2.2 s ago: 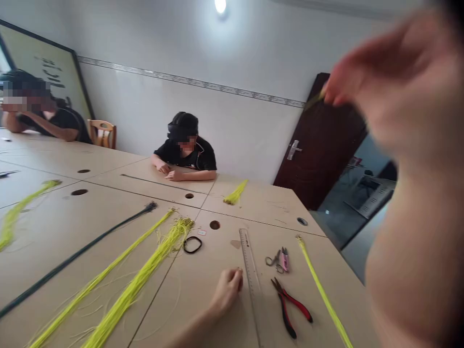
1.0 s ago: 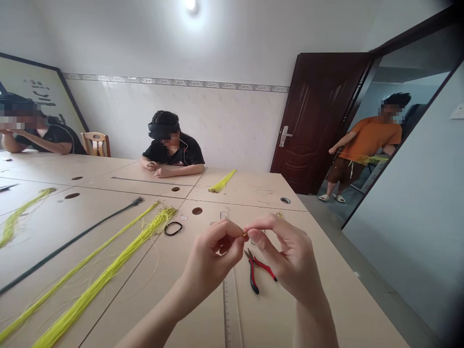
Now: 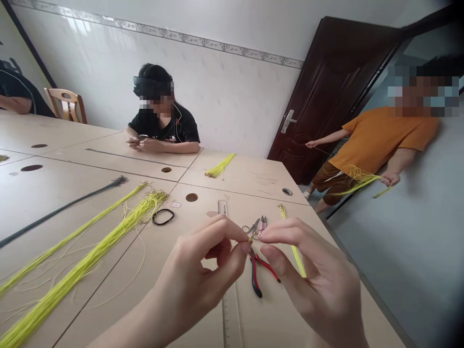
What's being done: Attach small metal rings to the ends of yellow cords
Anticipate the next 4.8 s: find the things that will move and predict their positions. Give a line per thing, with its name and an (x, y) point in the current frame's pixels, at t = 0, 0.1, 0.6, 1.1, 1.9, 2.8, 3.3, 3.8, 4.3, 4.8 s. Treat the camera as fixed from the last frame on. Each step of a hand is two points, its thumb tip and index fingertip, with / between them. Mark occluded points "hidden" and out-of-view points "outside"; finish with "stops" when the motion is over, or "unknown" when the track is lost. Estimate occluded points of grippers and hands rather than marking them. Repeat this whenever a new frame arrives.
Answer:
yellow cord with small metal ring: (251, 242) (253, 242) (253, 250) (251, 248) (253, 250) (258, 249) (256, 250) (255, 249) (255, 251) (257, 255)
left hand: (243, 245)/(246, 255) (242, 246)/(247, 256) (247, 252)/(247, 266) (245, 252)/(244, 268) (246, 253)/(245, 269) (256, 249)/(250, 268) (255, 250)/(246, 265) (255, 247)/(247, 263) (256, 250)/(243, 265) (259, 252)/(247, 268)
right hand: (266, 247)/(262, 244) (263, 246)/(259, 245) (257, 251)/(255, 256) (257, 248)/(254, 252) (256, 250)/(257, 254) (263, 246)/(260, 254) (265, 246)/(262, 254) (261, 249)/(258, 251) (257, 251)/(258, 257) (261, 252)/(261, 264)

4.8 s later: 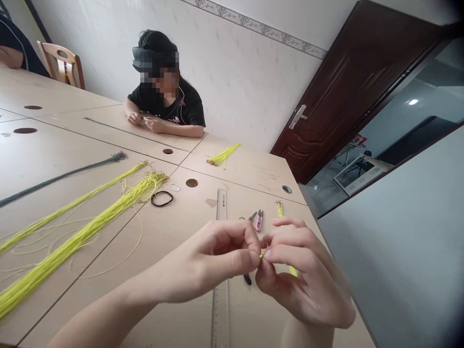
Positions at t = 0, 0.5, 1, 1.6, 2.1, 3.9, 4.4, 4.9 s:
yellow cord with small metal ring: (261, 255) (261, 255) (260, 247) (261, 252) (261, 252) (236, 218) stops
red and black pliers: (250, 273) (250, 273) (250, 273) (250, 273) (250, 273) (250, 273) (228, 246) (255, 238)
left hand: (264, 253)/(251, 267) (264, 254)/(249, 266) (262, 245)/(253, 264) (262, 252)/(250, 268) (265, 249)/(251, 267) (233, 220)/(226, 235) stops
right hand: (263, 252)/(265, 265) (264, 251)/(265, 265) (269, 252)/(269, 253) (263, 253)/(267, 260) (266, 250)/(266, 260) unknown

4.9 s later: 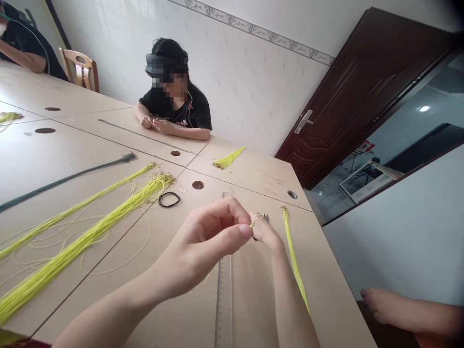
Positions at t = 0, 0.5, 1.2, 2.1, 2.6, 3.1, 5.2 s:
yellow cord with small metal ring: (253, 223) (255, 224) (259, 235) (255, 228) (242, 214) (263, 207) (251, 232)
red and black pliers: (262, 245) (295, 236) (287, 242) hidden (252, 246) (256, 240) (247, 285)
left hand: (251, 225)/(243, 241) (253, 224)/(244, 241) (261, 234)/(248, 246) (249, 227)/(248, 242) (223, 276)/(209, 296) (225, 215)/(227, 231) (247, 241)/(244, 254)
right hand: (240, 215)/(241, 219) (282, 228)/(286, 218) (275, 229)/(273, 222) (265, 238)/(265, 238) (249, 247)/(250, 250) (259, 235)/(261, 236) (242, 219)/(247, 233)

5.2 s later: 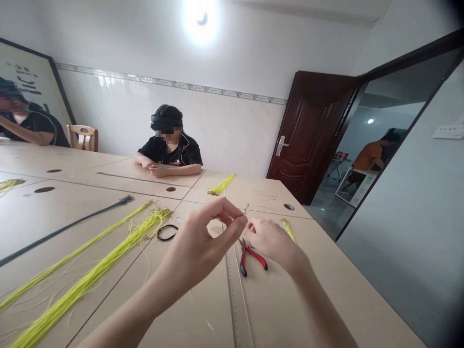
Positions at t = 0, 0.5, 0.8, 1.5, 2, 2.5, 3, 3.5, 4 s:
yellow cord with small metal ring: (244, 212) (249, 235) (251, 239) (250, 242) (250, 244) (251, 249) (252, 249) (253, 251) (252, 253)
left hand: (242, 220)/(243, 232) (241, 236)/(244, 247) (241, 241)/(246, 252) (237, 244)/(243, 254) (238, 248)/(242, 262) (249, 246)/(240, 269) (254, 251)/(245, 268) (259, 250)/(247, 271) (261, 258)/(244, 273)
right hand: (242, 224)/(249, 237) (251, 241)/(245, 235) (256, 243)/(250, 242) (255, 251)/(249, 246) (256, 249)/(249, 250) (258, 256)/(252, 254) (262, 255)/(261, 259) (262, 258)/(252, 251) (262, 264)/(251, 255)

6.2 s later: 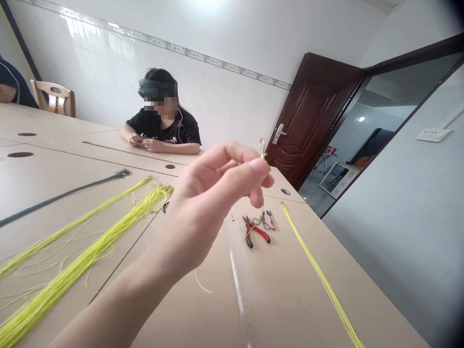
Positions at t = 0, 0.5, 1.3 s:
yellow cord with small metal ring: (263, 156) (296, 189) (316, 211)
left hand: (265, 161)/(263, 177) (298, 194)/(295, 211) (314, 217)/(336, 231)

